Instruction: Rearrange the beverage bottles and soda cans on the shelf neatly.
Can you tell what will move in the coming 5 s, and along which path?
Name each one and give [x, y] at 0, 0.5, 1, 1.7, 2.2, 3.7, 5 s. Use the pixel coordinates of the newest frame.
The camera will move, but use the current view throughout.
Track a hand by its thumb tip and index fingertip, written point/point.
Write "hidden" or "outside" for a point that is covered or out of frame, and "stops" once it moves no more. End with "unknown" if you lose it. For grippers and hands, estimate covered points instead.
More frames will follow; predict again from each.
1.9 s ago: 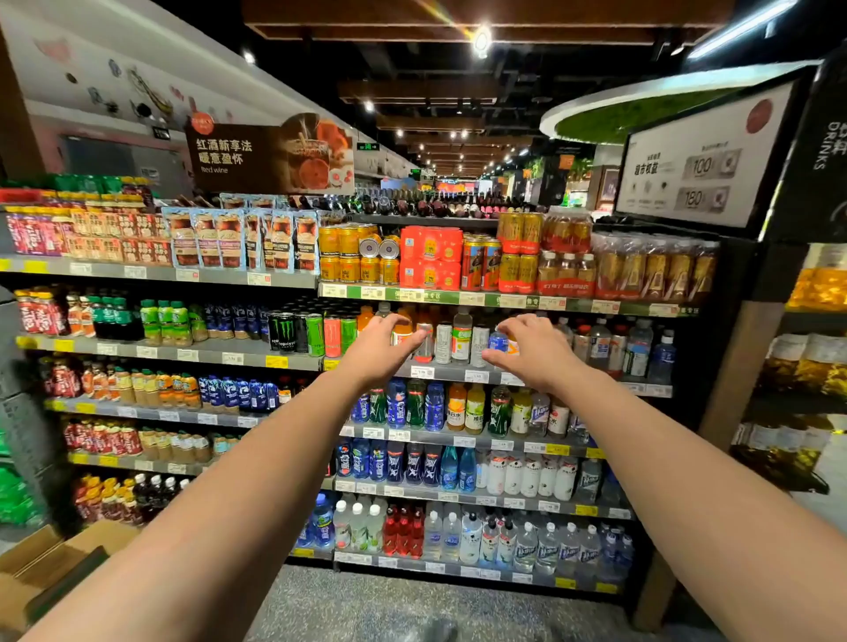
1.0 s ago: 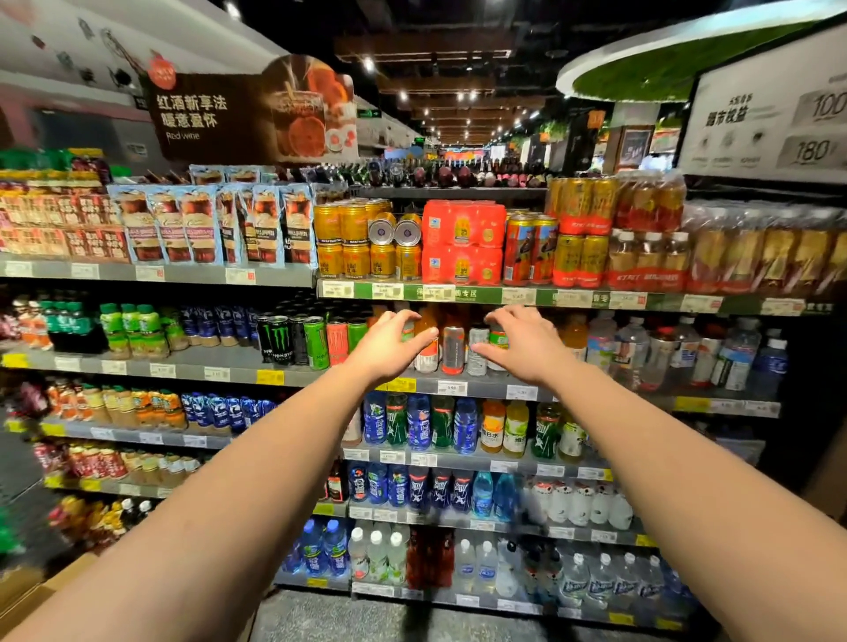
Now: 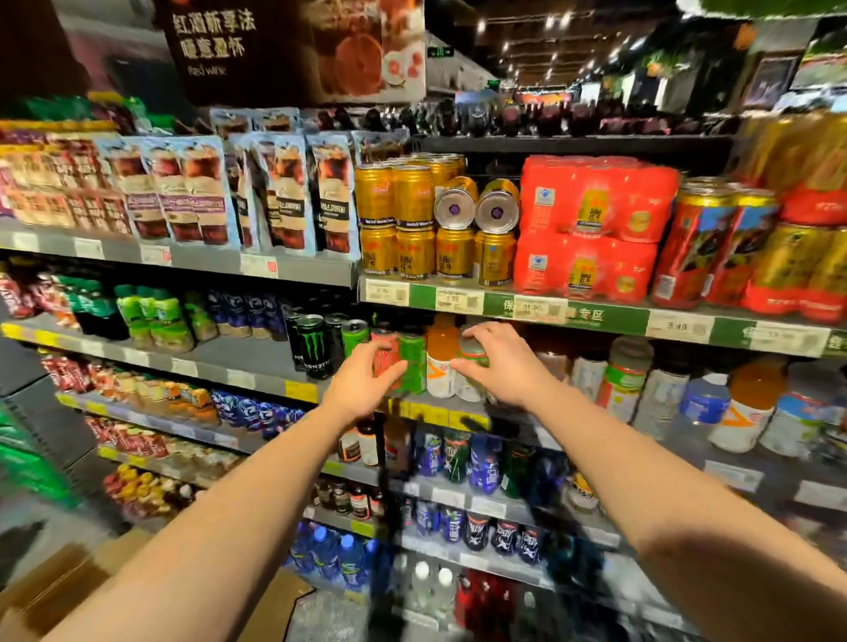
pink Monster can: [385, 355] [385, 355] [386, 355] [385, 357] [344, 350] [409, 352] [405, 346]
left hand: [406, 364]/[392, 350] [361, 356]/[356, 339] [379, 353]/[380, 327] [390, 365]/[381, 345] [356, 352]/[341, 336] [421, 361]/[400, 347] [419, 349]/[404, 352]
right hand: [451, 360]/[464, 332] [382, 358]/[403, 342] [400, 350]/[413, 334] [390, 359]/[418, 343] [381, 350]/[409, 332] [461, 363]/[466, 367] [454, 360]/[490, 356]

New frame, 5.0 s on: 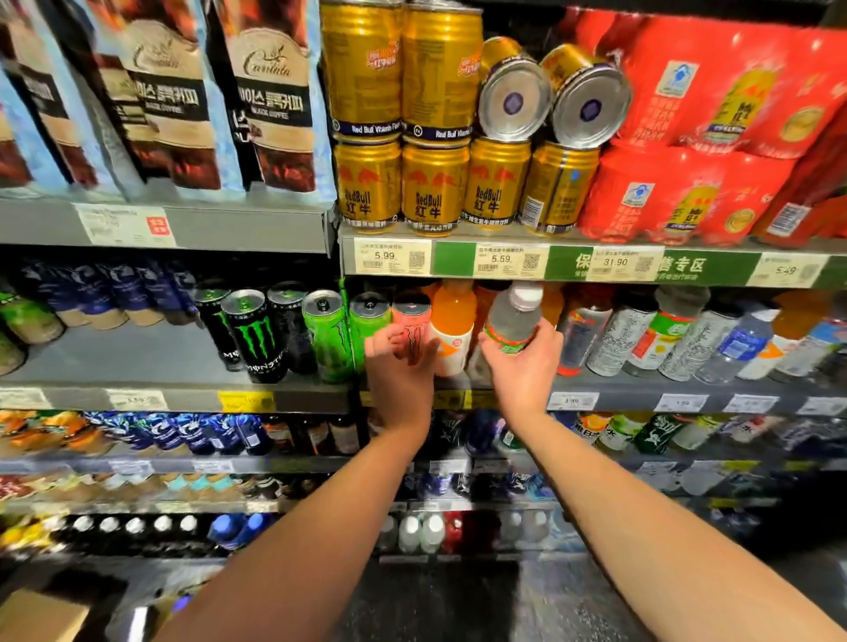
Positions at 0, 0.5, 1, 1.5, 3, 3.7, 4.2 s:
pink Monster can: [412, 327] [440, 341] stops
clear bottle with green label: [510, 328] [614, 349] [780, 397] outside outside outside [820, 336]
orange drink bottle with V label: [781, 338] [781, 338] [781, 338] [781, 338] [828, 333] [786, 370] [738, 366]
left hand: [438, 331]/[408, 334] [580, 368]/[559, 353] [742, 387]/[690, 362] [839, 374]/[781, 335] outside/[794, 322] [812, 376]/[752, 353] [760, 371]/[708, 351]
right hand: [480, 336]/[523, 322] [586, 359]/[632, 340] [747, 396]/[790, 386] outside outside outside [793, 345]/[835, 328]

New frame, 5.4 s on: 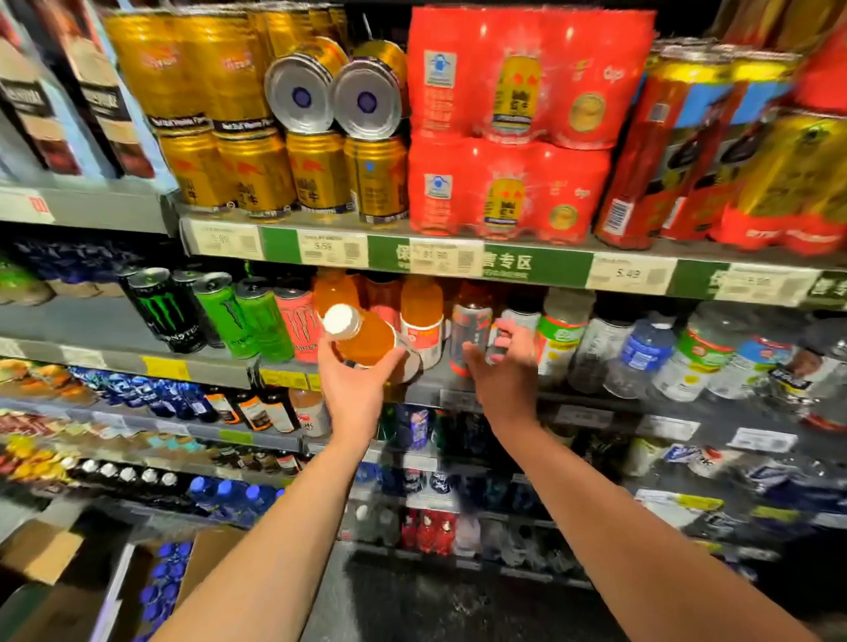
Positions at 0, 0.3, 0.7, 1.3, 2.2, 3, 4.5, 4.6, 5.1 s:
orange drink bottle with V label: [368, 340] [364, 322] [370, 315] [374, 315] [373, 320] hidden hidden hidden hidden
red-capped bottle with silver label: [470, 331] [472, 328] [471, 322] [467, 322] [535, 358] outside outside outside outside
left hand: [401, 351]/[352, 335] [394, 335]/[349, 307] [396, 328]/[362, 308] [404, 326]/[357, 304] [449, 346]/[419, 334] [802, 446]/[806, 419] outside outside outside
right hand: [464, 342]/[490, 327] [450, 335]/[473, 326] [447, 328]/[456, 333] [437, 323]/[460, 329] [514, 367]/[553, 345] outside outside outside outside

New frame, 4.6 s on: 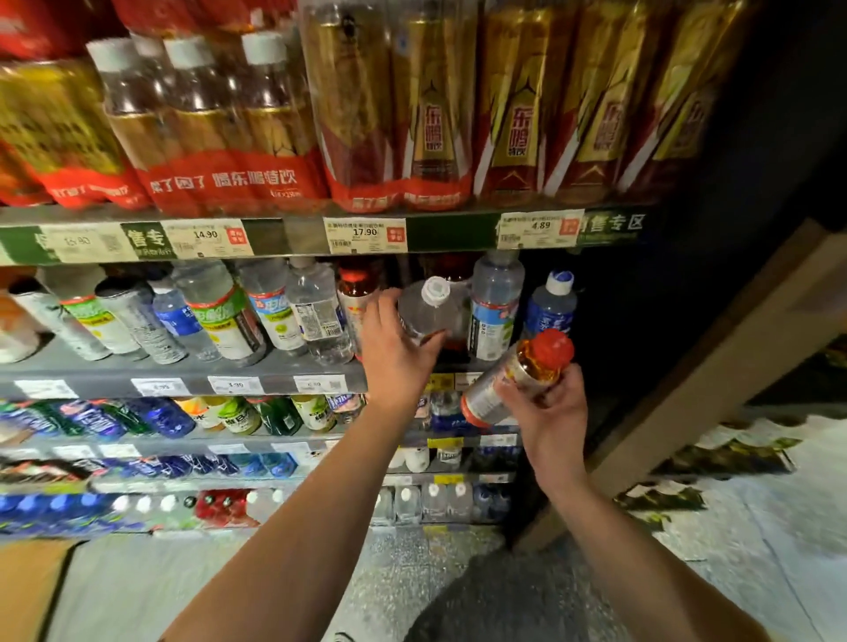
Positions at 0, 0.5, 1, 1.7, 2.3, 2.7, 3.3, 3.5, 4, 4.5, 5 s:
red-capped bottle with silver label: [516, 380] [474, 350] [410, 308] [400, 312] stops
clear white-capped bottle with white and navy label: [426, 312] [381, 336] [278, 347] [275, 348] [318, 357] [335, 360] [449, 334] [478, 316] [504, 307] stops
clear bottle with light blue label: [494, 308] [494, 308] [494, 308] [494, 308] [494, 302] [507, 309] [576, 367] [605, 376] [609, 372] [559, 377] [351, 376]
left hand: [446, 336]/[399, 295] [409, 352]/[363, 318] [305, 358]/[274, 337] [294, 367]/[269, 332] [335, 369]/[306, 344] [352, 375]/[320, 345] [468, 345]/[421, 308] [499, 323]/[443, 293] [534, 310]/[476, 276] [479, 330]/[447, 297] [248, 356]/[215, 339]
right hand: [498, 388]/[530, 362] [452, 364]/[489, 333] [389, 316]/[431, 292] [385, 323]/[424, 307] [466, 314]/[520, 292] [473, 327]/[517, 310] [531, 381]/[593, 353] [557, 391]/[626, 366] [569, 390]/[612, 357] [520, 401]/[567, 368] [315, 410]/[353, 373]

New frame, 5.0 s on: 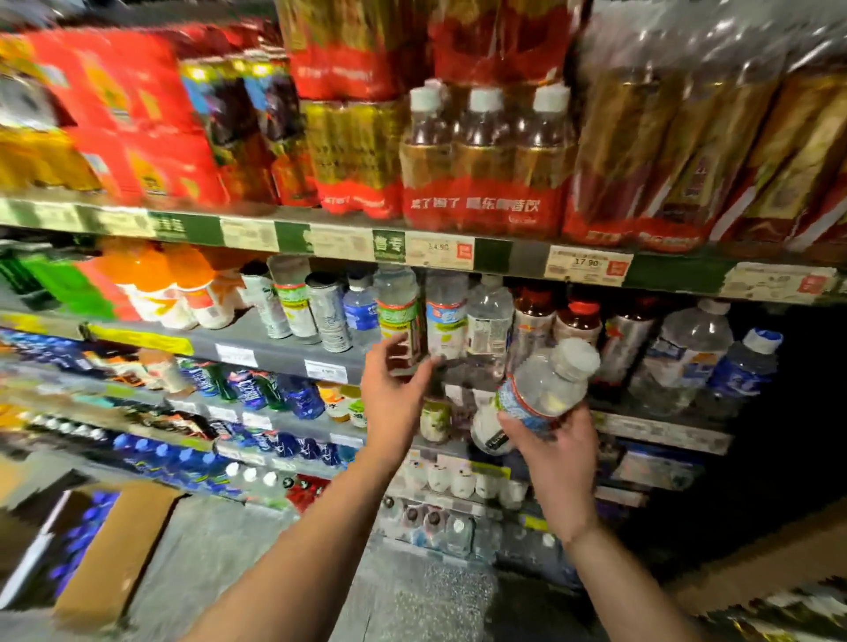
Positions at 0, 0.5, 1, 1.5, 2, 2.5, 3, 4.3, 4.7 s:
clear bottle with light blue label: [535, 394] [339, 344] [210, 298] [195, 281] [193, 278] [245, 288] [261, 293] stops
silver Monster can: [266, 302] [266, 302] [266, 302] [266, 302] [265, 303] [273, 313] [278, 323] [259, 328] [227, 322]
left hand: [436, 358]/[408, 337] [272, 330]/[261, 316] [220, 312]/[191, 285] [204, 294]/[186, 278] [208, 284]/[191, 265] [251, 289]/[234, 285] [215, 292]/[201, 285] [195, 302]/[176, 290] [181, 300]/[147, 295]
right hand: [496, 420]/[537, 391] [308, 367]/[342, 335] [212, 336]/[226, 286] [244, 300]/[269, 279] [231, 303]/[261, 287] [245, 306]/[277, 285] [253, 317]/[286, 295] [237, 324]/[262, 299] [204, 315]/[227, 292]

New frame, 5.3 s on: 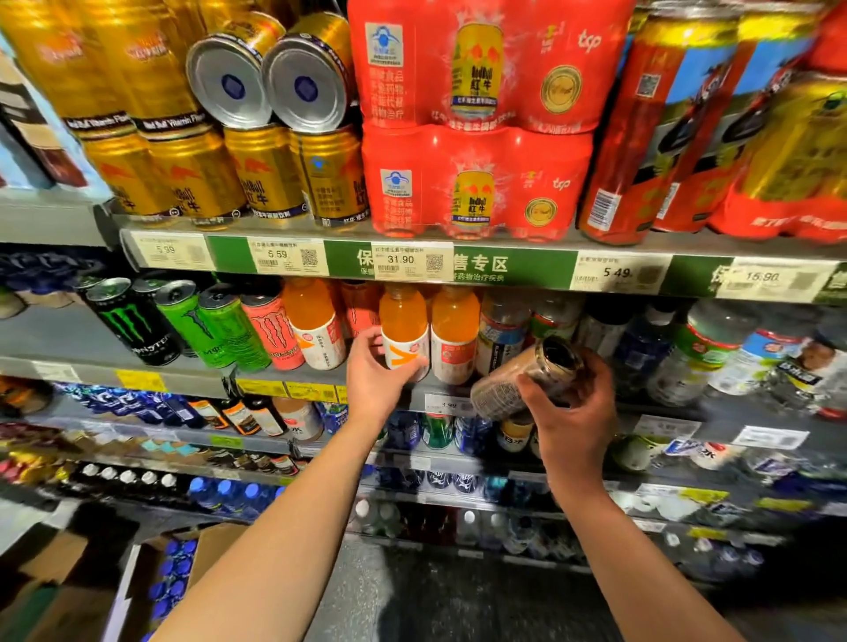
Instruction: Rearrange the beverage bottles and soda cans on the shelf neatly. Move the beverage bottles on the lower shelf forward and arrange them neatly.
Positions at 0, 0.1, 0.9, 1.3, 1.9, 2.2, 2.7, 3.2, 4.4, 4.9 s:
silver Monster can: [524, 379] [525, 378] [471, 384] [502, 384] [467, 383] [373, 362] [303, 333] stops
orange drink bottle with white and red label: [315, 323] [315, 323] [314, 320] [337, 323] [361, 330] [357, 315] [357, 315] [357, 315] [360, 325] [360, 323]
left hand: [424, 361]/[387, 334] [429, 361]/[390, 333] [352, 338]/[296, 329] [365, 347]/[320, 325] [368, 361]/[342, 328] [262, 337]/[239, 333] [219, 325]/[176, 302] [218, 332]/[182, 300] [399, 350]/[350, 311] [403, 350]/[345, 310]
right hand: [523, 377]/[568, 351] [521, 377]/[568, 349] [464, 382]/[509, 350] [497, 382]/[542, 355] [459, 390]/[499, 350] [361, 372]/[401, 331] [285, 341]/[315, 305] [277, 327]/[305, 303] [543, 336]/[575, 325] [584, 342]/[619, 322]

